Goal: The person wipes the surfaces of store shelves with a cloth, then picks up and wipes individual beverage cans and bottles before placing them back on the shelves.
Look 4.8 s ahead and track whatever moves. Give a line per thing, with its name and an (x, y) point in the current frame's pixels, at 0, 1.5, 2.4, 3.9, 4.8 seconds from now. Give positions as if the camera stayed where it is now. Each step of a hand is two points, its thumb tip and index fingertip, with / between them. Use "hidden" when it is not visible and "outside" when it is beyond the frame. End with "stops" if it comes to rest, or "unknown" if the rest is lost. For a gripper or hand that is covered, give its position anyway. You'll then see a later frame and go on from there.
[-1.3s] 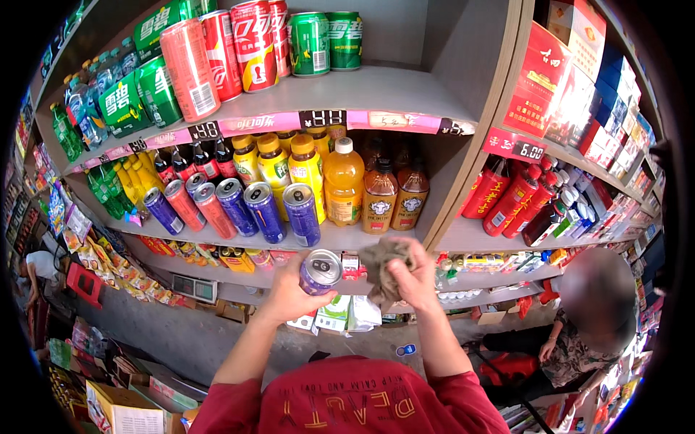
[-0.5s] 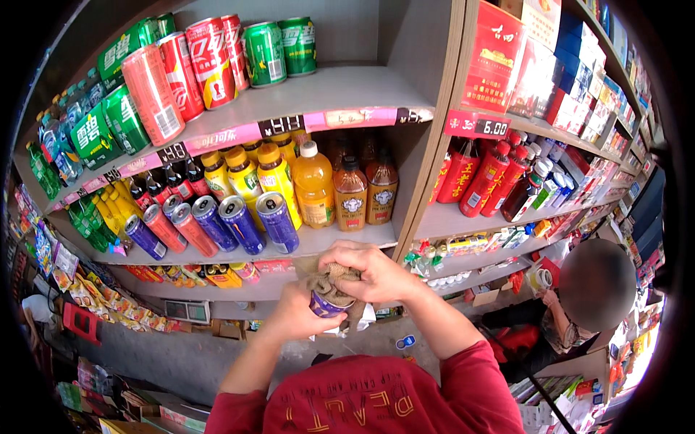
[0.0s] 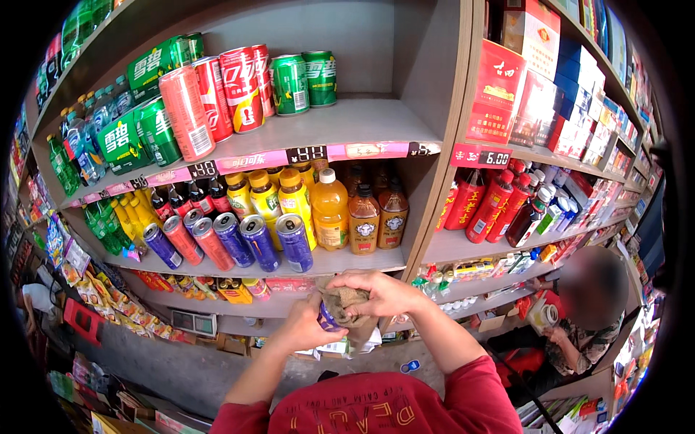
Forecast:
brown wiping cloth: (347, 306) (362, 309) (417, 314) (494, 305) (398, 303)
purple drink can: (329, 316) (339, 316) (340, 243) stops
green Sprite can: (290, 85) (290, 85) (290, 85) (294, 89) (395, 299)
left hand: (347, 330)/(331, 297) (356, 333)/(332, 284) (351, 245)/(320, 213) (314, 72)/(294, 61) (392, 316)/(375, 266)
right hand: (347, 312)/(330, 285) (358, 306)/(346, 292) (423, 308)/(428, 290) (496, 305)/(503, 289) (409, 285)/(390, 276)

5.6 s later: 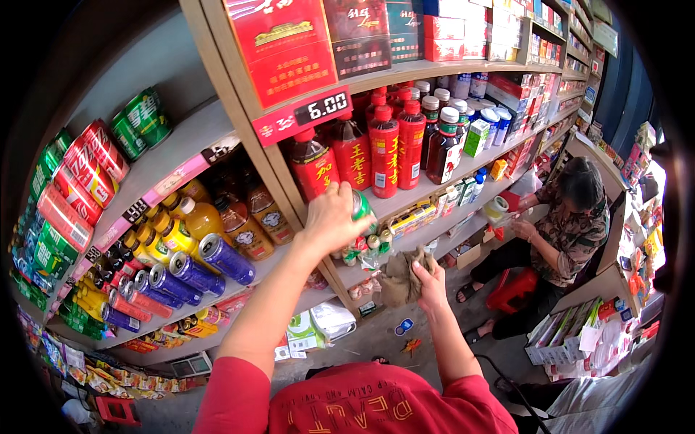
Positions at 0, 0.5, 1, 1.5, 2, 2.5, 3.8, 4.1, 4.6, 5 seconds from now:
brown wiping cloth: (402, 278) (410, 281) (392, 288) (357, 293) (304, 344) (272, 321) (347, 266) (340, 253) (343, 244) (363, 267)
green Sprite can: (359, 210) (349, 192) stops
green Sprite can: (149, 117) (149, 117) (149, 122) (128, 191) (276, 317) hidden (338, 216) (320, 207) stops
left hand: (368, 220)/(343, 190) (362, 233)/(350, 212) (157, 102)/(136, 109) (121, 201)/(91, 164) (299, 338)/(265, 293) (305, 346)/(290, 312) (340, 262)/(328, 236) (276, 280)/(265, 256) (131, 114)/(122, 109) (142, 125)/(129, 115)
right hand: (412, 263)/(411, 252) (419, 270)/(419, 259) (398, 278)/(397, 267) (370, 273)/(363, 263) (303, 314)/(293, 295) (282, 346)/(263, 320) (332, 240)/(353, 210) (333, 231)/(346, 206) (337, 238)/(350, 212) (361, 247)/(370, 227)

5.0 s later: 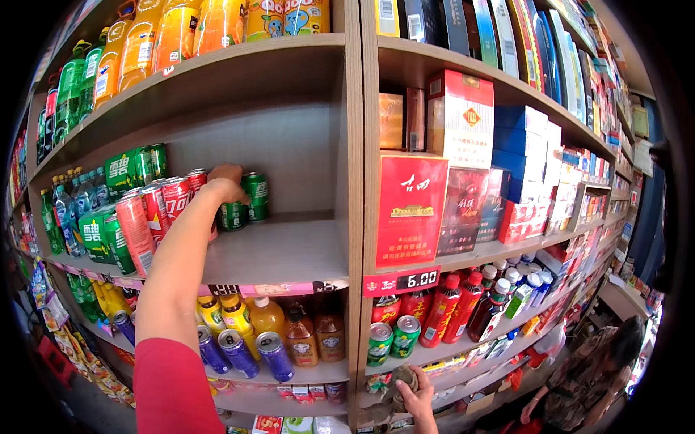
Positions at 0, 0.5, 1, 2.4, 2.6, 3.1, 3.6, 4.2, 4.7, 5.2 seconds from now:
brown wiping cloth: (391, 398) (327, 407) outside outside (404, 429) (440, 383) (403, 368) (419, 347) (469, 417) (380, 419)
green Sprite can: (231, 208) (257, 332) (315, 407) (360, 401) (405, 402) (445, 352) (387, 317) stops
green Sprite can: (255, 196) (255, 196) (255, 196) (255, 196) (255, 196) (255, 196) (255, 196) (255, 196) (256, 197) (242, 249)
left hand: (246, 203)/(236, 183) (276, 352)/(246, 296) (331, 428)/(315, 382) (371, 422)/(363, 389) (408, 423)/(402, 379) (370, 386)/(378, 364) (300, 404)/(301, 390) (238, 230)/(228, 220) (265, 188)/(244, 174) (240, 257)/(229, 201)
right hand: (396, 382)/(409, 368) (345, 391)/(335, 372) (333, 408)/(325, 402) (352, 431)/(378, 394) (389, 418)/(410, 387) (431, 361)/(449, 344) (378, 329)/(401, 312) (422, 332)/(441, 311) (478, 404)/(485, 391) (396, 395)/(384, 384)

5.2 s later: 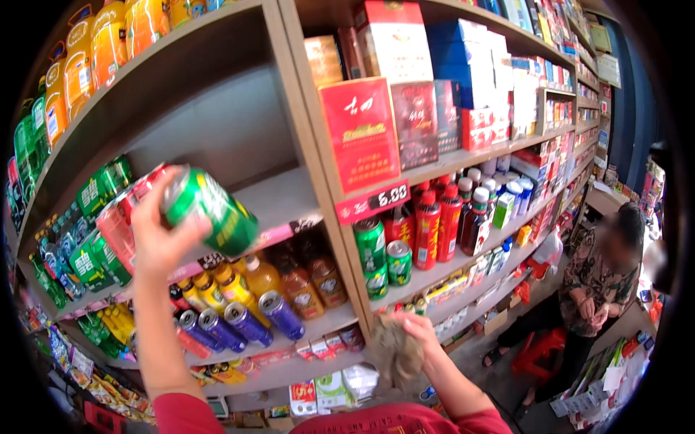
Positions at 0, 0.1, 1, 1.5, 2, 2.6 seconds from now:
brown wiping cloth: (396, 352) (364, 343) (290, 352) (300, 358) (363, 377) hidden
green Sprite can: (212, 213) (251, 294) (296, 376) (318, 365) (342, 352) (405, 238)
left hand: (211, 220)/(189, 174) (250, 313)/(213, 248) (318, 389)/(292, 354) (321, 382)/(294, 350) (364, 369)/(346, 338) (361, 373)/(352, 350)
right hand: (404, 322)/(390, 315) (371, 306)/(352, 307) (307, 386)/(290, 377) (305, 386)/(293, 374) (345, 384)/(356, 336) (401, 264)/(419, 238)

